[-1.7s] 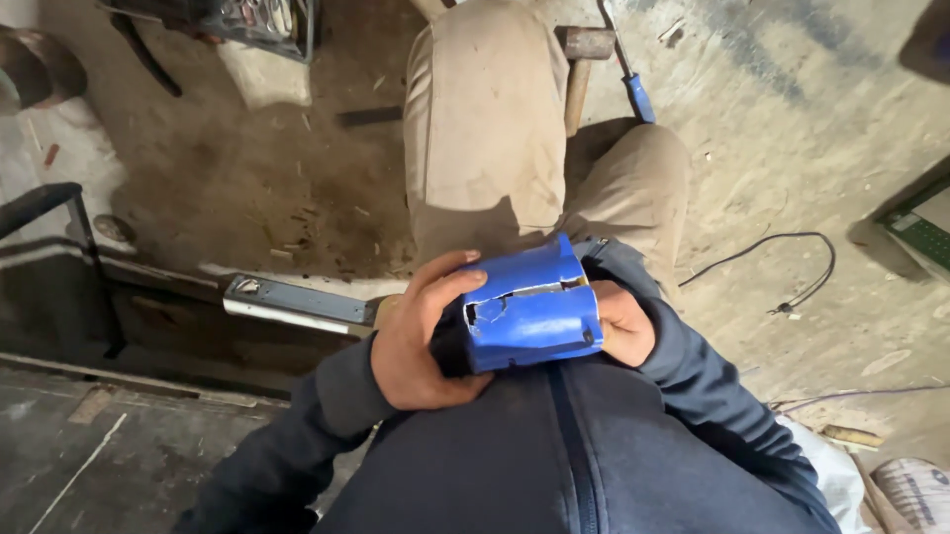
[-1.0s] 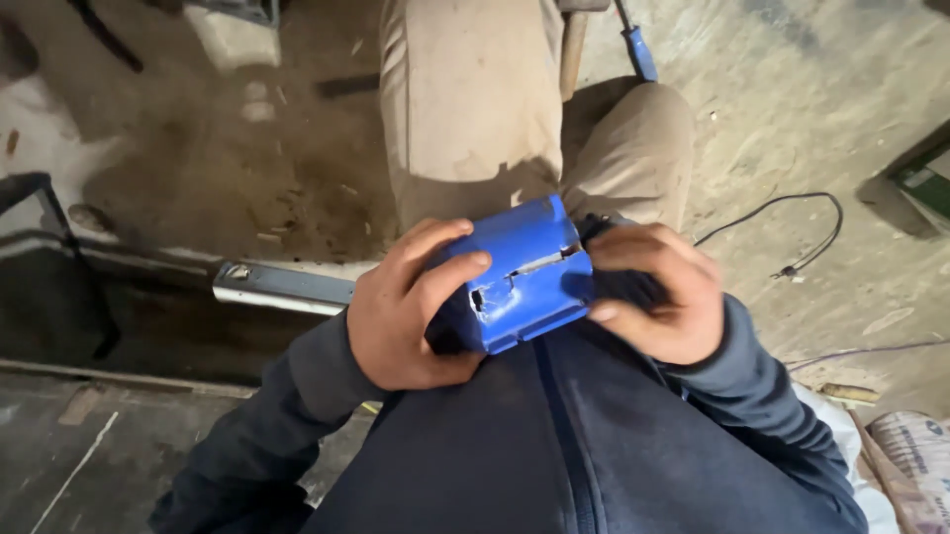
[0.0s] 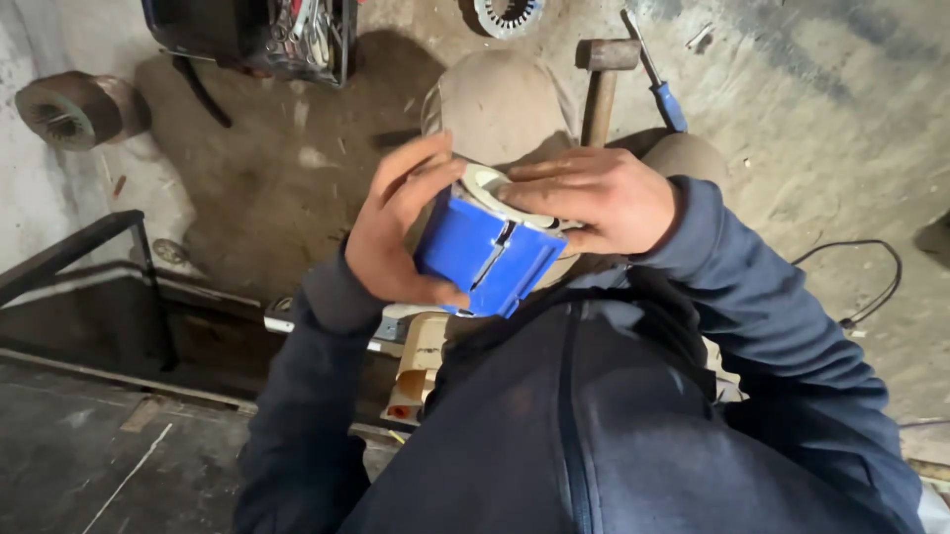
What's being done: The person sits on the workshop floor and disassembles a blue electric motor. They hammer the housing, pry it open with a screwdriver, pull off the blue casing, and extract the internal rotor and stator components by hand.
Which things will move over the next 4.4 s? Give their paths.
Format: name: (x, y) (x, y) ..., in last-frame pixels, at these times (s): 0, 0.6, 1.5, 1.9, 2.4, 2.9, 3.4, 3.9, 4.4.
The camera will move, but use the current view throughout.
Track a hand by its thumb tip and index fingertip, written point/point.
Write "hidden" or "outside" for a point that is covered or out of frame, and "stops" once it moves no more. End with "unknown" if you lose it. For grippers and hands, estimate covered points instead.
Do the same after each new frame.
blue electric motor: (487, 246) (443, 244) (476, 213) (480, 219) (483, 226) (476, 231) (471, 235) (501, 264) (475, 255)
blue-handled screwdriver: (655, 74) (638, 48) (706, 272) (701, 272) (681, 296) (686, 296) (670, 302) (601, 314) (664, 323)
left hand: (470, 288)/(445, 158) (376, 229)/(370, 217) (478, 261)/(424, 163) (485, 263)/(447, 176) (483, 273)/(453, 195) (474, 276)/(446, 198) (466, 283)/(436, 215) (488, 308)/(435, 220) (468, 305)/(403, 218)
right hand: (544, 234)/(508, 188) (644, 83)/(676, 61) (766, 308)/(762, 262) (763, 316)/(739, 257) (756, 339)/(738, 289) (762, 332)/(747, 287) (738, 329)/(729, 293) (658, 333)/(665, 303) (722, 341)/(728, 317)

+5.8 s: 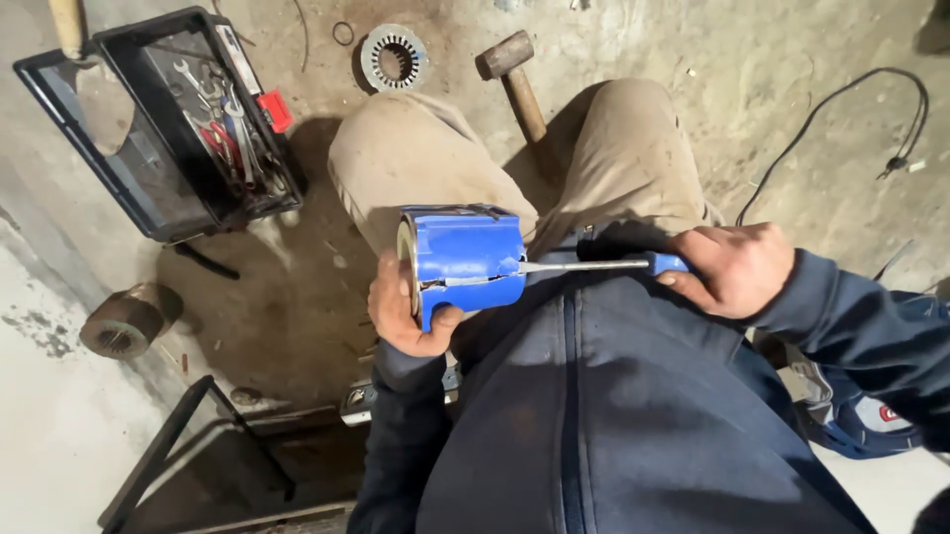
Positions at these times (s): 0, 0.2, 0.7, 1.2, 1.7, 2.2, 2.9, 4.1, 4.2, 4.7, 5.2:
blue electric motor: (462, 263) (453, 258) (457, 264) (467, 248) (473, 260) (475, 265) (470, 264) (476, 279) (474, 279) (462, 255) (455, 248)
blue-handled screwdriver: (631, 264) (614, 260) (622, 276) (583, 252) (633, 274) (619, 273) (592, 281) (630, 294) (628, 294) (604, 289) (622, 188)
left hand: (456, 309)/(382, 252) (452, 301)/(385, 238) (460, 312)/(406, 234) (455, 287)/(399, 226) (464, 311)/(404, 229) (484, 306)/(408, 238) (459, 302)/(385, 255) (483, 323)/(414, 268) (469, 326)/(411, 284) (435, 312)/(397, 284) (415, 280)/(382, 252)
right hand: (664, 279)/(680, 254) (650, 275)/(669, 254) (648, 293)/(664, 268) (615, 280)/(629, 282) (668, 292)/(683, 272) (642, 292)/(659, 270) (615, 299)/(627, 291) (659, 312)/(666, 286) (655, 313)/(666, 291) (632, 305)/(632, 295) (653, 209)/(632, 249)

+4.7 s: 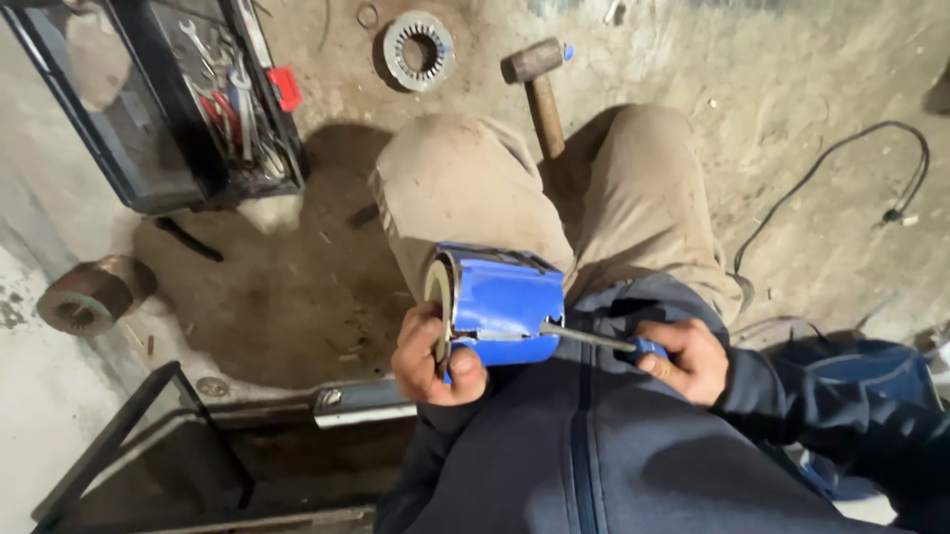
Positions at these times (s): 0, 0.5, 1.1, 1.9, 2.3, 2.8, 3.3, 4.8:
blue electric motor: (497, 306) (488, 294) (533, 305) (519, 267) (512, 308) (555, 359) (559, 343) (557, 341)
blue-handled screwdriver: (616, 344) (645, 250) (579, 127) (569, 174) stops
left hand: (465, 360)/(429, 326) (445, 322)/(411, 286) (496, 335)/(453, 276) (465, 317)/(451, 282) (478, 367)/(508, 335) (499, 417)/(534, 369) (483, 380)/(456, 339) (547, 428)/(532, 378)
right hand: (640, 363)/(638, 350) (672, 275)/(643, 306) (588, 145)/(607, 106) (549, 326)/(561, 182) (553, 360)/(554, 228) (594, 412)/(592, 279) (597, 396)/(587, 257) (609, 371)/(589, 231)

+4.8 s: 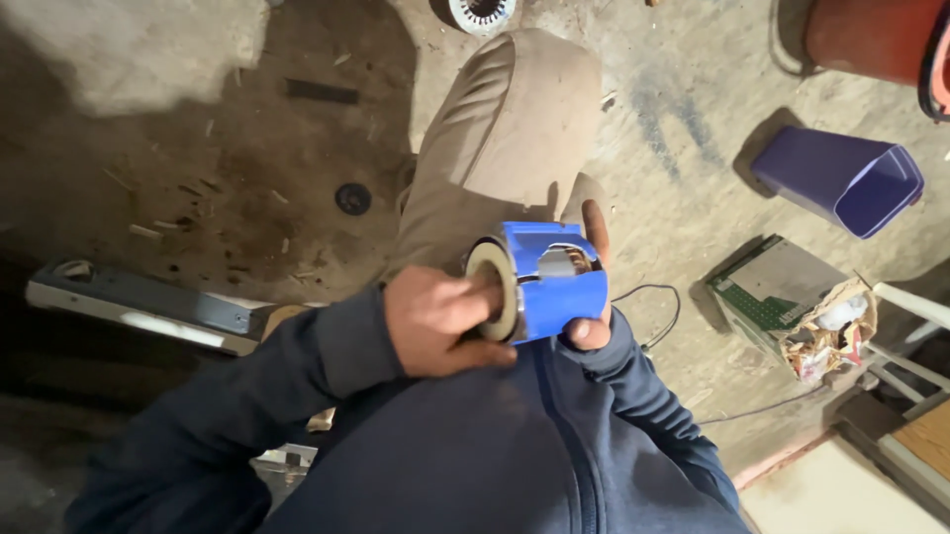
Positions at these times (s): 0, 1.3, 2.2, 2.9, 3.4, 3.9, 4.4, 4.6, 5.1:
blue electric motor: (540, 283) (549, 316) (566, 268) (537, 279) (562, 306) (575, 308) (615, 308) (642, 312) (666, 315)
left hand: (506, 359)/(503, 306) (478, 382)/(516, 355) (514, 328)/(521, 292) (470, 225)/(480, 206) (506, 298)/(543, 217) (549, 374)/(542, 253) (607, 359)/(579, 255) (623, 366)/(610, 252) (657, 365)/(691, 278)
right hand: (583, 327)/(595, 203) (557, 386)/(652, 286) (602, 306)/(604, 197) (511, 331)/(553, 218) (563, 385)/(586, 244) (599, 383)/(594, 251) (660, 357)/(615, 259) (695, 366)/(648, 264) (688, 374)/(665, 324)

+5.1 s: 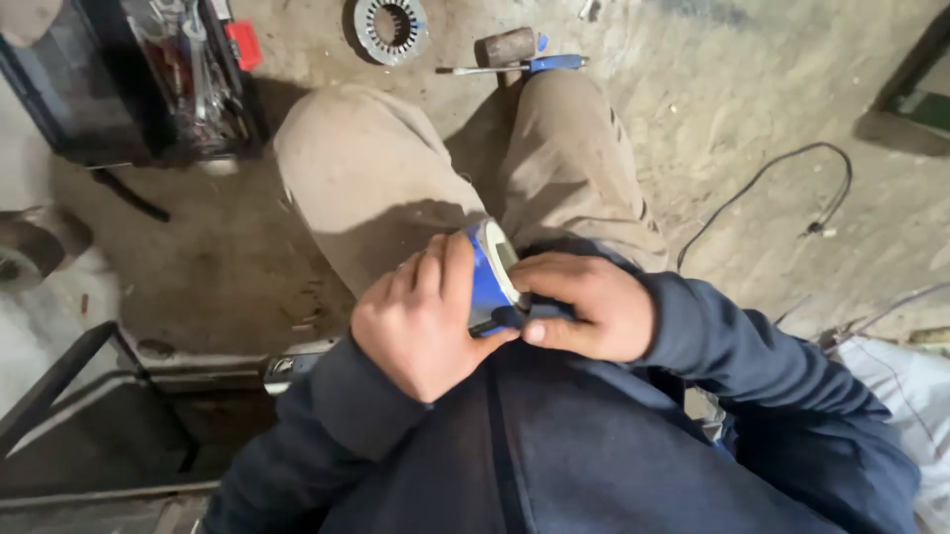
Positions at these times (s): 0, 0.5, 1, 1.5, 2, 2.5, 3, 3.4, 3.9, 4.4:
blue electric motor: (478, 277) (502, 279) (527, 263) (522, 231) (501, 203) (485, 204) (363, 232) (249, 223) (198, 229) (174, 252)
blue-handled screwdriver: (515, 67) (515, 67) (515, 67) (515, 67) (515, 67) (515, 67) (515, 67) (471, 52) (453, 28) (449, 195)
left hand: (514, 329)/(464, 233) (519, 321)/(479, 230) (541, 319)/(490, 226) (538, 273)/(464, 223) (523, 258)/(437, 204) (516, 256)/(409, 182) (436, 279)/(273, 215) (272, 242)/(171, 216) (111, 293)/(133, 205) (115, 354)/(54, 260)
right hand: (528, 331)/(506, 282) (541, 283)/(498, 291) (575, 267)/(545, 283) (556, 201)/(540, 232) (521, 169)/(506, 176) (512, 171)/(472, 177) (515, 117)/(508, 114) (492, 68)/(496, 36) (502, 43)/(502, 14) (478, 221)/(468, 201)

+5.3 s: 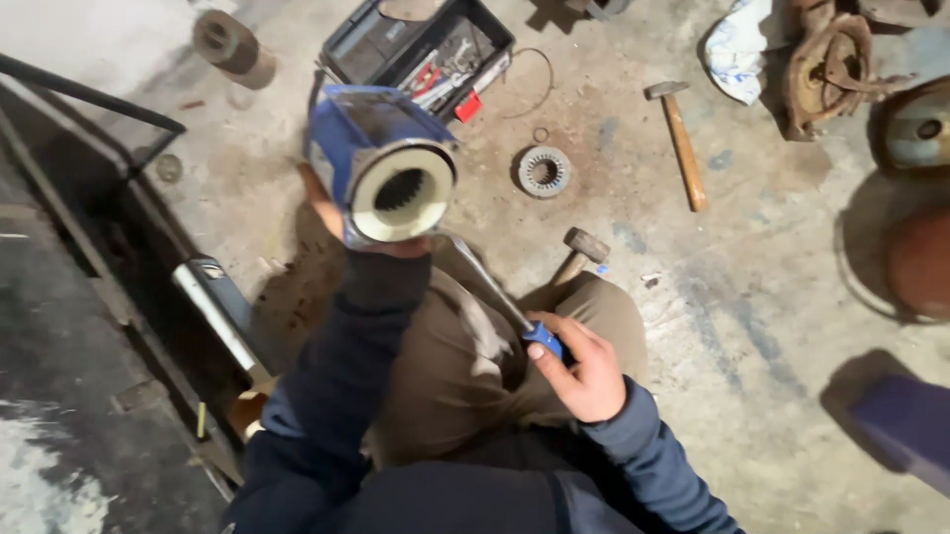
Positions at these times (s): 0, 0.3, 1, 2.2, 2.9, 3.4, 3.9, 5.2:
blue electric motor: (382, 165) (371, 168) (484, 288) (490, 253) (506, 267) (523, 301) (543, 345) (502, 280)
blue-handled screwdriver: (517, 314) (540, 314) (547, 253) (611, 327) (631, 347) (666, 367) (673, 377) (642, 334)
left hand: (300, 163)/(346, 110) (285, 167)/(347, 112) (435, 276)/(484, 178) (443, 275)/(493, 170) (469, 317)/(502, 191) (483, 354)/(523, 235) (520, 398)/(568, 294) (479, 331)/(499, 205)
right hand: (535, 347)/(536, 316) (546, 342)/(546, 314) (541, 312)/(502, 286) (604, 364)/(609, 312) (630, 379)/(635, 326) (682, 404)/(663, 335) (676, 397)/(667, 354) (645, 367)/(638, 317)

